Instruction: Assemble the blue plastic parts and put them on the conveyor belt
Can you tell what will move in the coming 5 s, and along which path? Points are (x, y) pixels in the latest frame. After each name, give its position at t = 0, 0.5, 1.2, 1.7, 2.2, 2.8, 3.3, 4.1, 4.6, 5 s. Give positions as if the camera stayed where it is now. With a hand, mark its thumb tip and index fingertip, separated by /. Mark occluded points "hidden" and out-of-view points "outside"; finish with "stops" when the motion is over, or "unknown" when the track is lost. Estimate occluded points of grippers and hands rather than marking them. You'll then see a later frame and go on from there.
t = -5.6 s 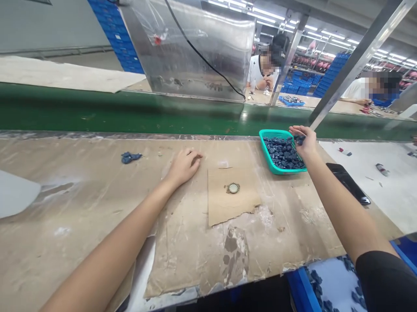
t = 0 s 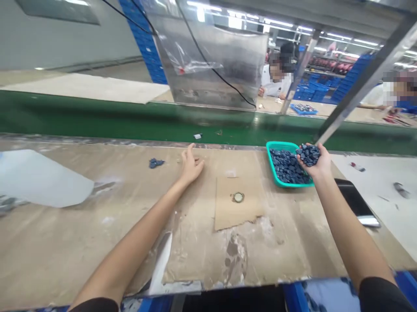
blue and grey plastic piece: (198, 136) (206, 132) (202, 177) (201, 182) (209, 182) (216, 184) (221, 198) (219, 205) (227, 218) (252, 229)
small dark blue plastic part: hidden hidden (295, 148) (256, 178) (236, 198) (237, 196) (237, 191) (230, 199) (237, 213) (258, 223)
left hand: (203, 161)/(197, 144) (207, 137)/(209, 134) (206, 179)/(205, 172) (204, 179)/(206, 174) (212, 181)/(211, 176) (215, 184)/(217, 173) (229, 203)/(228, 196) (229, 205)/(229, 197) (236, 222)/(236, 209) (256, 227)/(259, 217)
right hand: (316, 141)/(307, 147) (277, 153)/(275, 152) (292, 146)/(291, 144) (258, 176)/(259, 172) (238, 197)/(236, 197) (240, 196)/(237, 195) (238, 195)/(243, 184) (230, 203)/(240, 192) (238, 213)/(236, 194) unknown

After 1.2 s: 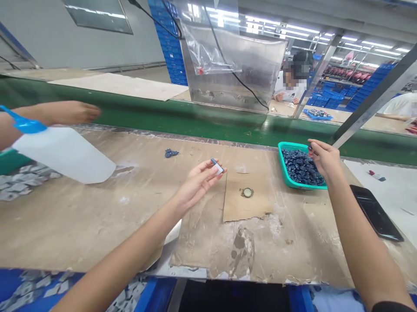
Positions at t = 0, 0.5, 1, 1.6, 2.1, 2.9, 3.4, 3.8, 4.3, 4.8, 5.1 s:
blue and grey plastic piece: (217, 166) (219, 166) (227, 167) (232, 170) (237, 186) (235, 192) (242, 204) (264, 220) (255, 144) (241, 138) (241, 138)
blue and grey plastic piece: hidden (185, 132) (185, 132) (185, 132) (185, 132) (185, 132) (185, 132) (185, 132) (185, 132) (206, 128) (217, 126)
small dark blue plastic part: (310, 147) (269, 173) (247, 191) (247, 191) (249, 184) (241, 191) (249, 203) (269, 218) hidden hidden hidden
left hand: (220, 168)/(218, 162) (218, 168)/(219, 164) (225, 172)/(224, 167) (227, 176)/(229, 166) (240, 196)/(239, 188) (239, 197)/(240, 189) (248, 211)/(248, 199) (267, 221)/(270, 211) (256, 150)/(259, 144) unknown
right hand: (307, 145)/(305, 143) (271, 171)/(272, 167) (248, 191)/(246, 191) (251, 191)/(247, 190) (250, 187)/(255, 176) (242, 194)/(252, 185) (251, 201)/(248, 185) unknown

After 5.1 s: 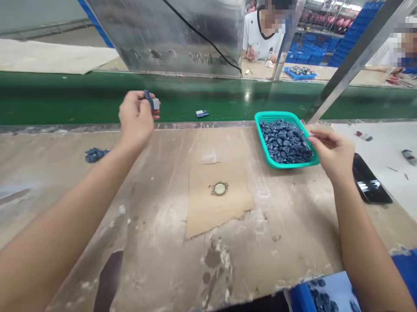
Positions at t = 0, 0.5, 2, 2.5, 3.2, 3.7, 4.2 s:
blue and grey plastic piece: (152, 101) (159, 184) (190, 221) (220, 201) (254, 178) (260, 177) (246, 112)
small dark blue plastic part: hidden (225, 185) (217, 198) (235, 191) (264, 180) (266, 177) hidden
left hand: (150, 102)/(156, 100) (187, 172)/(191, 165) (217, 210)/(211, 198) unknown
right hand: (307, 138)/(308, 133) (229, 186)/(224, 183) (213, 197)/(215, 180) unknown

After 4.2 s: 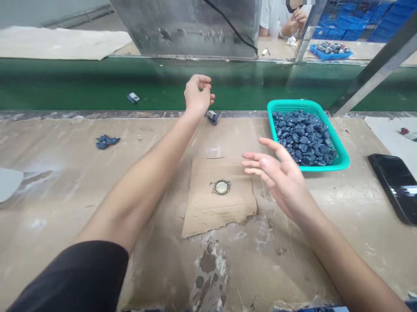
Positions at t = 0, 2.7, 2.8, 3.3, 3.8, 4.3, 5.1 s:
blue and grey plastic piece: (133, 98) hidden (190, 94) (184, 159) (192, 189) (179, 208) hidden
small dark blue plastic part: hidden hidden hidden (261, 166) (217, 189) (201, 198) (184, 263)
right hand: (261, 157)/(261, 141) (320, 151)/(305, 145) (320, 152)/(306, 146) (260, 175)/(254, 166) (225, 190)/(215, 192) (201, 202)/(231, 185) (168, 298)/(196, 205)

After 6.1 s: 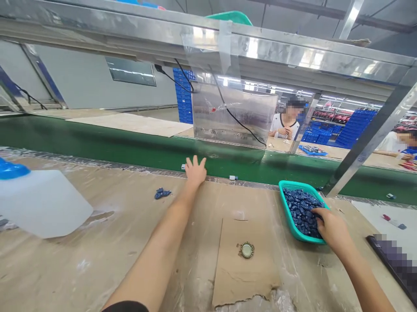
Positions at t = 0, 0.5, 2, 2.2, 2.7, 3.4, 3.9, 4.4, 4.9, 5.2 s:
blue and grey plastic piece: (184, 167) (209, 174) (234, 267) (235, 268) (238, 283) (247, 285) (239, 186) (226, 176) (237, 178) (237, 178)
small dark blue plastic part: hidden hidden (251, 253) (253, 255) (257, 272) (258, 287) hidden hidden hidden hidden
left hand: (206, 171)/(207, 162) (209, 169)/(211, 170) (250, 261)/(246, 249) (250, 263)/(248, 248) (252, 278)/(256, 267) (254, 287)/(259, 284) (238, 186)/(237, 182) (222, 181)/(224, 177) (224, 183)/(226, 177) (191, 174)/(193, 162)
right hand: (319, 216)/(309, 212) (302, 218)/(301, 212) (255, 254)/(268, 247) (257, 259)/(271, 246) (262, 285)/(245, 248) (259, 305)/(249, 262) (303, 211)/(299, 201) (309, 214)/(303, 209) (312, 212)/(309, 208) (315, 209)/(315, 203)

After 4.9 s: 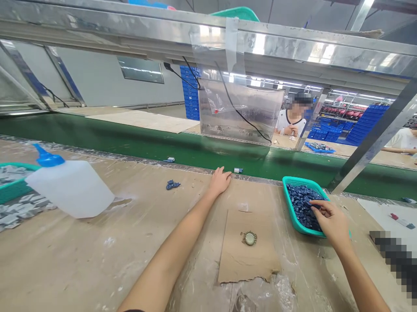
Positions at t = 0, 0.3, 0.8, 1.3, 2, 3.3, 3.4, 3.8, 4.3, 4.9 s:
blue and grey plastic piece: (170, 159) (170, 159) (184, 160) (199, 161) (245, 234) (253, 259) (255, 260) (246, 187) (236, 169) (236, 169)
blue and grey plastic piece: hidden hidden hidden (137, 157) (137, 157) (137, 157) (137, 157) (137, 157) (137, 157) (208, 162)
small dark blue plastic part: hidden hidden (260, 230) (251, 236) (270, 220) (261, 245) (261, 248) hidden hidden hidden
left hand: (229, 177)/(230, 172) (198, 167)/(200, 157) (186, 164)/(184, 163) (207, 160)/(205, 159) (249, 231)/(253, 224) (262, 261)/(262, 267) (263, 262)/(263, 269) (244, 187)/(245, 185) (208, 164)/(207, 156) (207, 166)/(208, 161)
right hand: (313, 207)/(310, 203) (317, 204)/(317, 199) (265, 233)/(258, 231) (258, 236)/(252, 236) (273, 224)/(281, 214) (256, 253)/(262, 255) (255, 254)/(261, 258) (300, 206)/(298, 195) (306, 206)/(306, 201) (305, 202)/(305, 198)

